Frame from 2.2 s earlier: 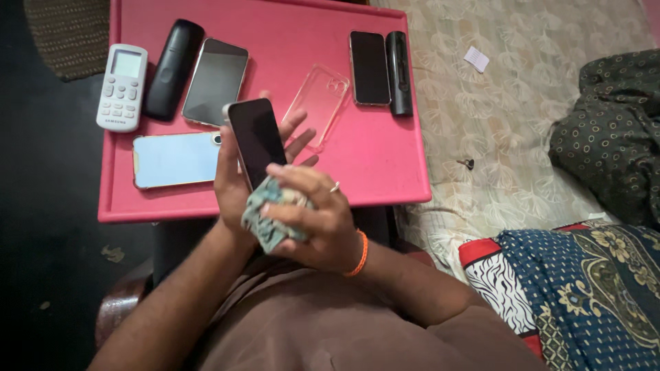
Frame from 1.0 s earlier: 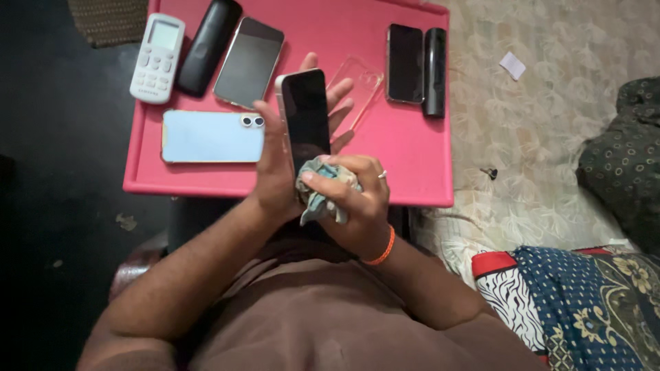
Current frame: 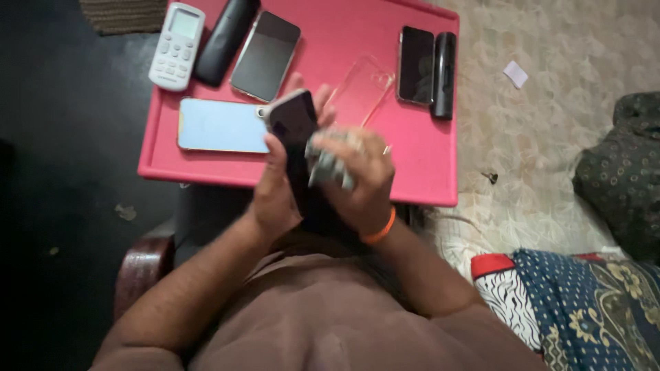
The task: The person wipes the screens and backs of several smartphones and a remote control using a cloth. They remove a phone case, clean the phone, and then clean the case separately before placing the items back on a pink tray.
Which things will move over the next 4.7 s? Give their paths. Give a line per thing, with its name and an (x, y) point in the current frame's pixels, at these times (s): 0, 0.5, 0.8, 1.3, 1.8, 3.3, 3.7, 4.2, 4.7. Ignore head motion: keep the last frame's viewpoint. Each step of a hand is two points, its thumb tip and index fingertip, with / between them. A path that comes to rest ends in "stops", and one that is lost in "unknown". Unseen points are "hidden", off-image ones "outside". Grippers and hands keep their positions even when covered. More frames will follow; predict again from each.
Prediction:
white iPhone: (299, 147) (311, 152) (300, 153) (279, 139) (258, 118) (272, 153) (307, 167) (295, 161) (343, 186)
crumpled blue-green cloth: (331, 162) (323, 182) (336, 169) (340, 161) (319, 187) (339, 198) (323, 185) (324, 227) (377, 162)
left hand: (262, 138)/(304, 92) (268, 158)/(317, 103) (268, 132)/(304, 86) (232, 113)/(295, 81) (212, 92)/(272, 66) (245, 119)/(279, 113) (264, 172)/(307, 134) (260, 125)/(316, 115) (347, 203)/(362, 159)
right hand: (311, 164)/(320, 140) (303, 176)/(309, 156) (313, 173)/(320, 149) (328, 162)/(326, 147) (300, 195)/(307, 170) (319, 195)/(324, 192) (303, 187)/(309, 162) (310, 230)/(305, 212) (354, 162)/(367, 137)

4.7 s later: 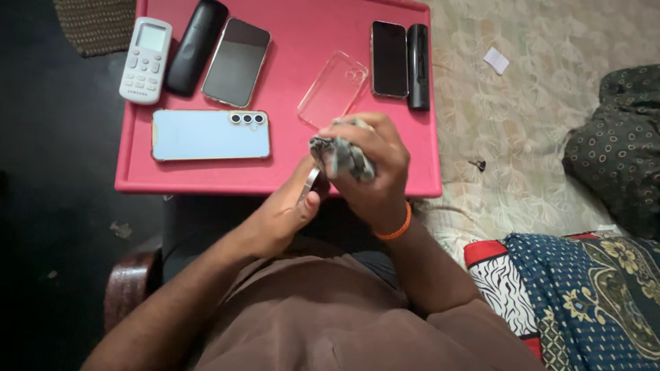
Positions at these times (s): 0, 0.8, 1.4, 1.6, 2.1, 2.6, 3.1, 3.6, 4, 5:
white iPhone: (311, 182) (303, 201) (300, 211) (303, 190) (294, 169) (281, 168) (302, 180) (295, 162) (300, 152) (308, 167)
crumpled blue-green cloth: (341, 156) (340, 182) (390, 184) (363, 181) (320, 199) (328, 226) (354, 190) (307, 205) (309, 187) (307, 157)
left hand: (312, 199)/(332, 154) (322, 224)/(322, 170) (324, 195)/(309, 182) (305, 156)/(320, 151) (256, 131)/(305, 116) (207, 143)/(271, 123) (310, 150)/(309, 137) (272, 138)/(306, 122) (255, 160)/(321, 137) (252, 137)/(324, 122)
right hand: (319, 157)/(328, 131) (325, 193)/(321, 163) (366, 197)/(374, 177) (344, 192)/(351, 164) (298, 192)/(309, 174) (300, 222)/(311, 205) (330, 191)/(343, 171) (292, 209)/(299, 187) (287, 196)/(298, 170) (285, 160)/(300, 133)

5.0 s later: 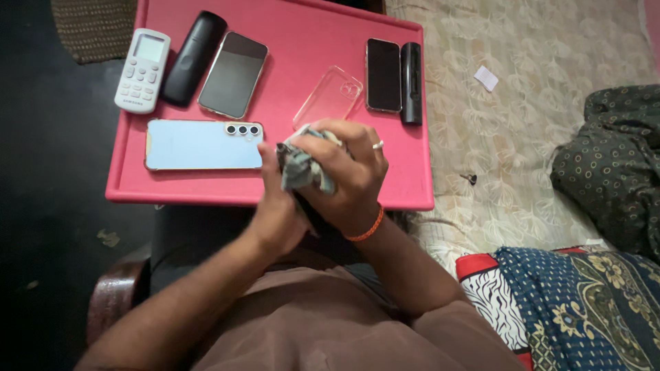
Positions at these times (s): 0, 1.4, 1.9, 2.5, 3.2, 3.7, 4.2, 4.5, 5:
white iPhone: (305, 175) hidden hidden hidden (293, 59) stops
crumpled blue-green cloth: (305, 165) (353, 162) (349, 163) (348, 163) (349, 141) (376, 138) (313, 186) (310, 174) (320, 125)
clear phone case: (329, 103) (329, 103) (329, 103) (321, 106) (316, 162) (311, 149) (297, 141) (297, 135) (313, 144)
right hand: (283, 167)/(299, 141) (348, 168)/(352, 146) (342, 167)/(346, 147) (346, 175)/(347, 147) (332, 141)/(340, 116) (365, 141)/(371, 120) (312, 191)/(303, 169) (307, 174)/(300, 152) (315, 132)/(318, 108)

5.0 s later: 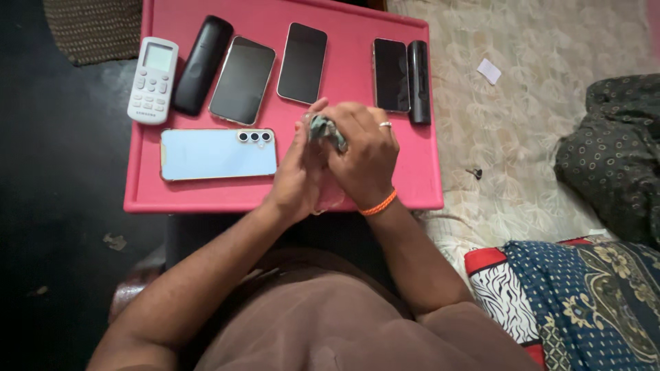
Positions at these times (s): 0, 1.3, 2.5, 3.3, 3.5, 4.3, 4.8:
crumpled blue-green cloth: (326, 132) (319, 209) (328, 188) (329, 137) (323, 187) (315, 120) (317, 192)
clear phone case: (326, 165) (308, 158) (309, 152) (313, 161) (295, 153) (311, 155) (289, 154)
left hand: (294, 124)/(322, 102) (274, 117)/(307, 99) (277, 116)/(310, 90) (295, 135)/(298, 94) (270, 133)/(282, 94) (294, 121)/(304, 96) (265, 120)/(284, 93)
right hand: (321, 139)/(325, 115) (310, 209)/(305, 191) (325, 193)/(327, 179) (311, 145)/(310, 127) (314, 200)/(305, 182) (312, 120)/(314, 107) (313, 198)/(315, 184)

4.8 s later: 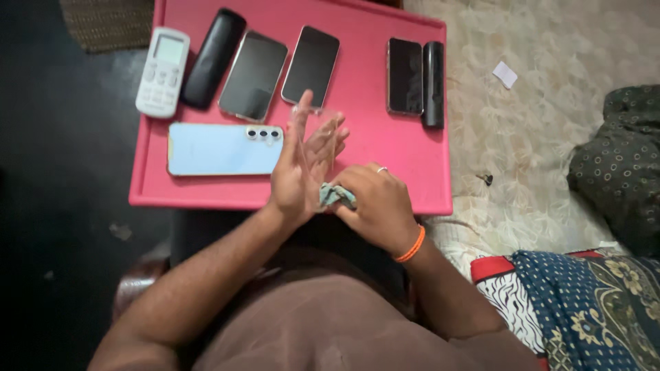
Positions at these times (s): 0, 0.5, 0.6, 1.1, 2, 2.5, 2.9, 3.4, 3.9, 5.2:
crumpled blue-green cloth: (336, 196) (386, 145) (375, 160) (398, 162) (353, 178) (349, 192) (363, 188) (351, 181) (340, 229) (330, 174)
clear phone case: (315, 158) (352, 166) (350, 169) (373, 179) (344, 207) (333, 203) (345, 207) (340, 209) (312, 192) (318, 203)
left hand: (288, 121)/(308, 94) (355, 132)/(378, 112) (345, 130)/(372, 107) (384, 178)/(389, 128) (317, 173)/(340, 130) (317, 173)/(332, 117) (337, 187)/(347, 128) (332, 210)/(335, 146) (292, 159)/(317, 104) (309, 178)/(315, 123)
right hand: (333, 202)/(335, 188) (356, 140)/(370, 126) (347, 154)/(358, 139) (372, 163)/(377, 145) (333, 167)/(347, 149) (325, 191)/(335, 165) (335, 182)/(356, 162) (330, 184)/(345, 164) (318, 234)/(323, 216) (312, 168)/(327, 155)

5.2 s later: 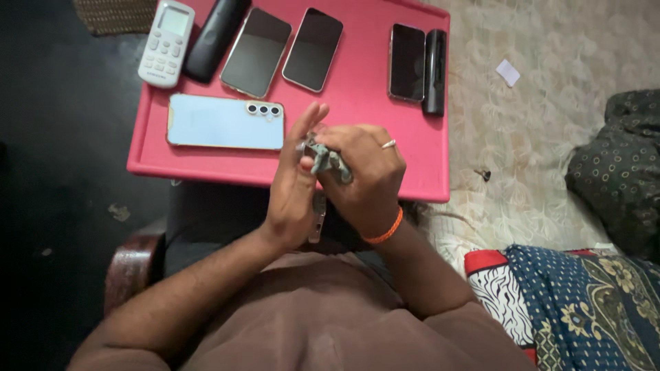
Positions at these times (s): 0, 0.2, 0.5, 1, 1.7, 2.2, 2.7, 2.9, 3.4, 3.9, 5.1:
crumpled blue-green cloth: (327, 161) (326, 177) (325, 222) (364, 199) (359, 185) (376, 191) (335, 231) (319, 244) (346, 161) (329, 211) (318, 235)
clear phone case: (315, 190) (306, 177) (300, 172) (330, 188) (336, 195) (338, 183) (307, 168) (303, 169) (323, 179) (284, 162) (299, 168)
left hand: (306, 163)/(313, 109) (295, 168)/(298, 107) (276, 143)/(300, 88) (322, 198)/(350, 123) (334, 217)/(329, 140) (330, 206)/(336, 125) (288, 153)/(315, 88) (293, 123)/(308, 70) (335, 200)/(325, 133) (265, 169)/(257, 84) (281, 125)/(296, 76)
right hand: (308, 155)/(324, 141) (304, 181)/(314, 166) (303, 219)/(309, 205) (318, 195)/(335, 180) (325, 171)/(349, 156) (335, 186)/(347, 170) (303, 239)/(308, 218) (297, 244)/(299, 229) (316, 160)/(329, 140) (306, 224)/(310, 208) (301, 239)/(298, 223)

